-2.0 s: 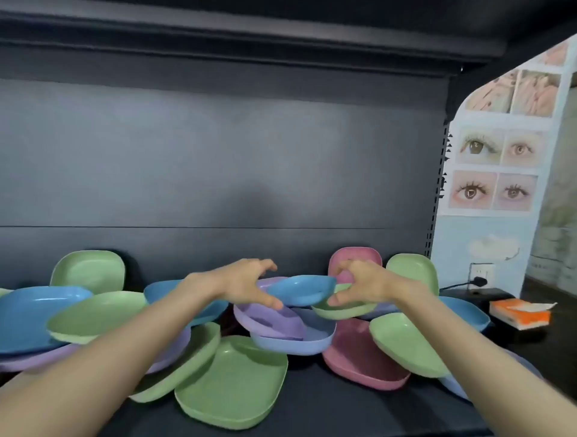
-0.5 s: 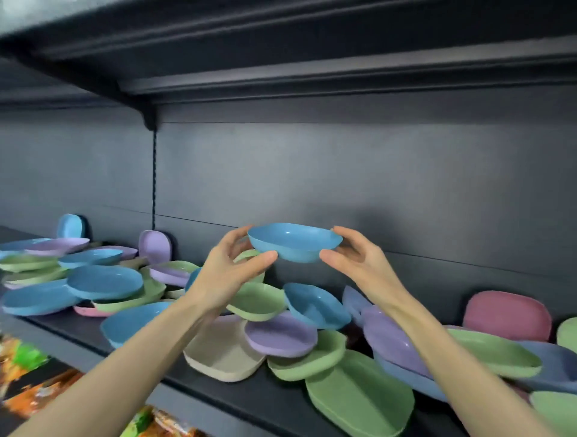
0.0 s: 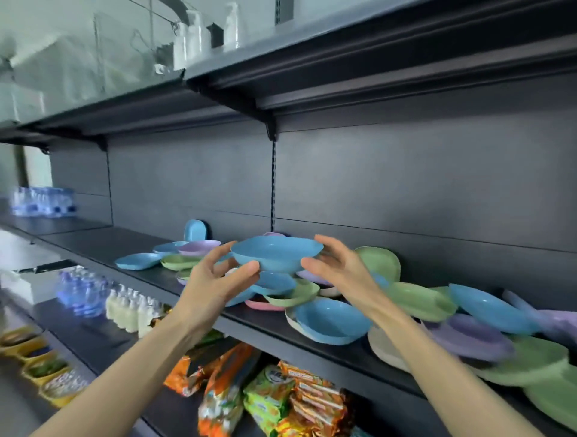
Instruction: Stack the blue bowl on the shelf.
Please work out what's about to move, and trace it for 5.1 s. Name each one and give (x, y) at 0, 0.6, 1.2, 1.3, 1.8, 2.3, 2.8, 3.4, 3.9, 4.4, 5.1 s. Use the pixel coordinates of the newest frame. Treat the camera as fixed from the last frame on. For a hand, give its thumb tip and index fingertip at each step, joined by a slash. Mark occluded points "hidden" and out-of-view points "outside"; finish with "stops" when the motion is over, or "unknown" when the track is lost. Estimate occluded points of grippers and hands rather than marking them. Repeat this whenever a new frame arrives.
blue square bowl: (277, 253) (172, 225) (131, 217) (130, 218) (150, 230) (168, 236) (174, 245) (174, 247) (161, 240) (140, 253) (145, 261)
blue square bowl: (170, 248) (170, 248) (170, 248) (170, 248) (170, 248) (170, 248) (170, 248) (164, 254) (150, 247) (126, 259) (130, 266)
left hand: (265, 260)/(248, 243) (151, 230)/(149, 218) (110, 218)/(112, 211) (107, 219)/(113, 214) (128, 230)/(133, 223) (146, 240)/(150, 231) (145, 244)/(160, 240) (152, 249)/(163, 241) (135, 240)/(146, 232) (110, 252)/(118, 245) (115, 262)/(121, 251)
right hand: (300, 263)/(311, 237) (187, 226)/(201, 213) (139, 218)/(151, 213) (136, 219)/(149, 213) (144, 233)/(162, 227) (157, 238)/(175, 230) (164, 247)/(177, 244) (160, 251)/(159, 249) (148, 245)/(150, 243) (128, 257)/(129, 253) (130, 264)/(139, 255)

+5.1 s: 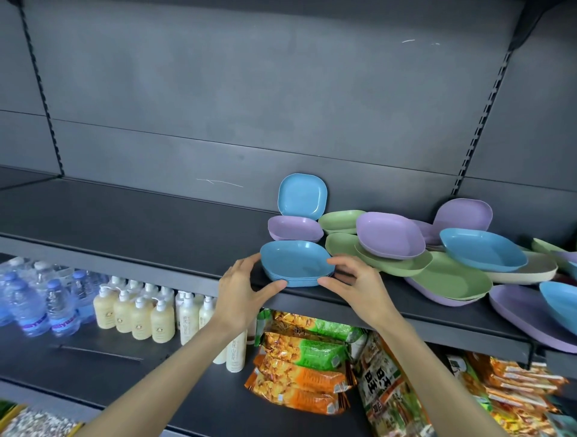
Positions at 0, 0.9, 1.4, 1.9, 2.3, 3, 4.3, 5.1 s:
blue square bowl: (297, 260) (223, 216) (222, 221) (224, 227) (224, 227) (224, 227) (224, 227) hidden
blue square bowl: (297, 284) (220, 232) (218, 236) (218, 242) (218, 242) (218, 242) hidden hidden
blue square bowl: (302, 196) (302, 196) (302, 196) (302, 196) (303, 198) (297, 183) (216, 211) (218, 217)
left hand: (283, 279)/(267, 252) (198, 226)/(194, 209) (195, 225)/(193, 219) (249, 197)/(252, 187) (280, 195)/(279, 184) (271, 174)/(273, 174) (196, 220)/(199, 204) (199, 205)/(204, 191)
right hand: (319, 279)/(323, 260) (229, 224)/(238, 218) (224, 227)/(235, 221) (294, 200)/(296, 189) (321, 190)/(325, 182) (321, 169)/(316, 169) (220, 222)/(236, 202) (241, 206)/(254, 193)

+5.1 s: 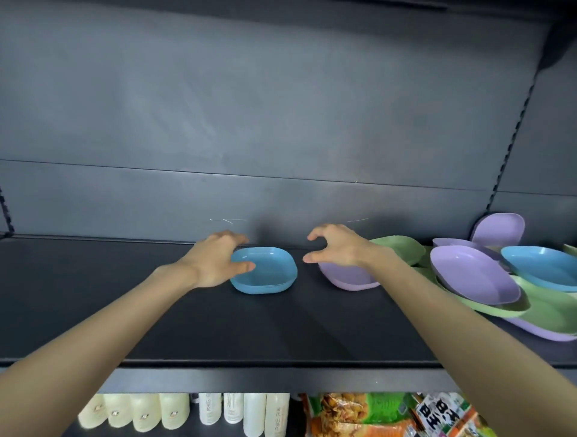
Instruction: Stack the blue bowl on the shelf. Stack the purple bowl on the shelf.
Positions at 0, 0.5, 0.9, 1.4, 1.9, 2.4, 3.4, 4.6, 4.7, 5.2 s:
purple square bowl: (474, 275) (474, 275) (474, 275) (480, 275) (477, 261) (395, 246) (356, 266) stops
left hand: (254, 263)/(250, 241) (371, 238)/(368, 206) (451, 278)/(433, 246) (457, 276)/(434, 272) (467, 264)/(452, 250) (389, 271)/(381, 237) (348, 282)/(330, 279) (381, 252)/(369, 240) (385, 249)/(371, 236) (379, 248)/(358, 252)
right hand: (303, 256)/(307, 236) (427, 231)/(424, 204) (506, 270)/(495, 246) (500, 271)/(484, 252) (487, 254)/(475, 235) (407, 257)/(393, 230) (376, 283)/(365, 253) (421, 251)/(415, 238) (423, 250)/(418, 239) (416, 261)/(409, 248)

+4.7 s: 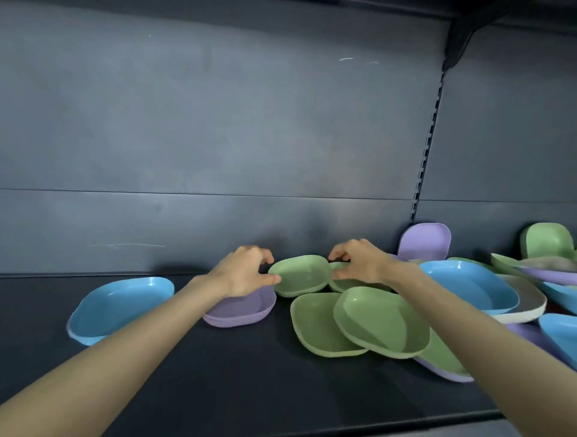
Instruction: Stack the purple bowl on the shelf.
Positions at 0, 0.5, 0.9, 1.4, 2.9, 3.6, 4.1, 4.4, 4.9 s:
green square bowl: (299, 275) (302, 274) (305, 253) (350, 270) (334, 306) (336, 315) (333, 316) (331, 317) (330, 320)
green square bowl: (381, 322) (381, 322) (381, 322) (381, 322) (330, 330) (331, 337) (329, 336) stops
left hand: (281, 275)/(272, 258) (289, 270)/(269, 275) (293, 254)/(281, 245) (328, 284)/(326, 256) (318, 330)/(318, 304) (323, 342)/(326, 320) (320, 349)/(319, 324) (320, 348)/(313, 320) (313, 346)/(304, 335)
right hand: (329, 272)/(328, 259) (324, 284)/(322, 269) (331, 266)/(328, 252) (378, 291)/(375, 277) (363, 332)/(363, 319) (359, 343)/(357, 318) (354, 342)/(354, 307) (354, 343)/(362, 327) (360, 346)/(365, 323)

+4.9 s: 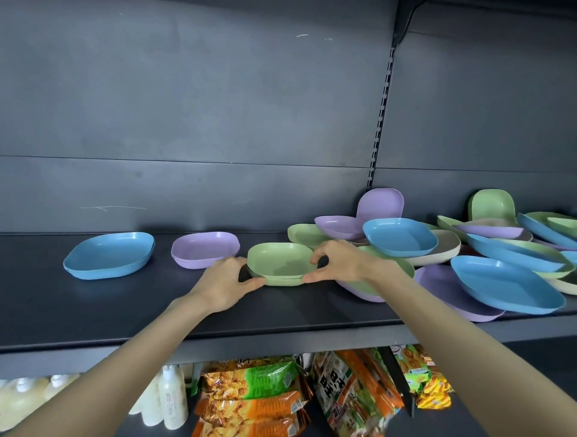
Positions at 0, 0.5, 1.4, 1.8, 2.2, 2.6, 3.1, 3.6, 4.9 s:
purple square bowl: (380, 205) (380, 205) (380, 207) (383, 186) (359, 170) (283, 190) (211, 219) (208, 234) (203, 245)
left hand: (264, 278)/(259, 273) (315, 210)/(312, 194) (364, 202)/(362, 198) (363, 177)/(364, 175) (335, 162)/(335, 154) (273, 216)/(262, 167) (189, 236)/(185, 212) (194, 247)/(185, 228) (187, 255)/(178, 251)
right hand: (301, 277)/(311, 264) (371, 205)/(369, 197) (400, 197)/(399, 195) (404, 171)/(402, 174) (377, 144)/(374, 152) (305, 170)/(302, 175) (231, 231)/(237, 213) (229, 252)/(232, 228) (225, 258)/(234, 236)

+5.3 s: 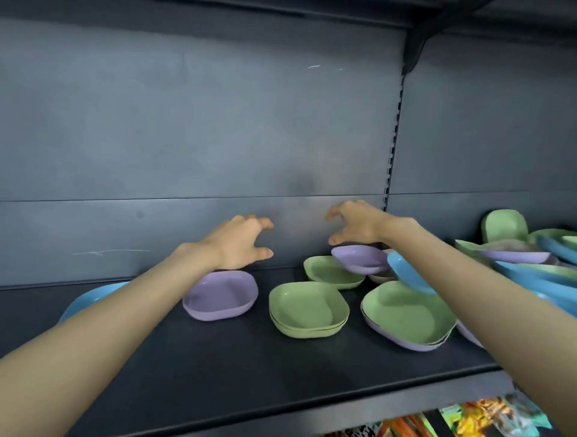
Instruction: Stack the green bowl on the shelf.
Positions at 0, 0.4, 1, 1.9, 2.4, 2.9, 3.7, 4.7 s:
blue square bowl: (408, 272) (408, 272) (427, 270) (391, 211) (191, 259) (107, 284) (106, 306) (99, 315)
left hand: (273, 249)/(273, 220) (378, 242)/(373, 215) (430, 280)/(403, 253) (382, 237)/(366, 217) (170, 287)/(139, 252) (77, 310)/(67, 282) (76, 334)/(76, 304) (81, 312)/(88, 281)
right hand: (328, 239)/(325, 217) (425, 237)/(418, 214) (449, 257)/(437, 241) (418, 212)/(420, 188) (220, 270)/(226, 237) (133, 290)/(154, 260) (127, 319)/(154, 295) (162, 291)/(175, 264)

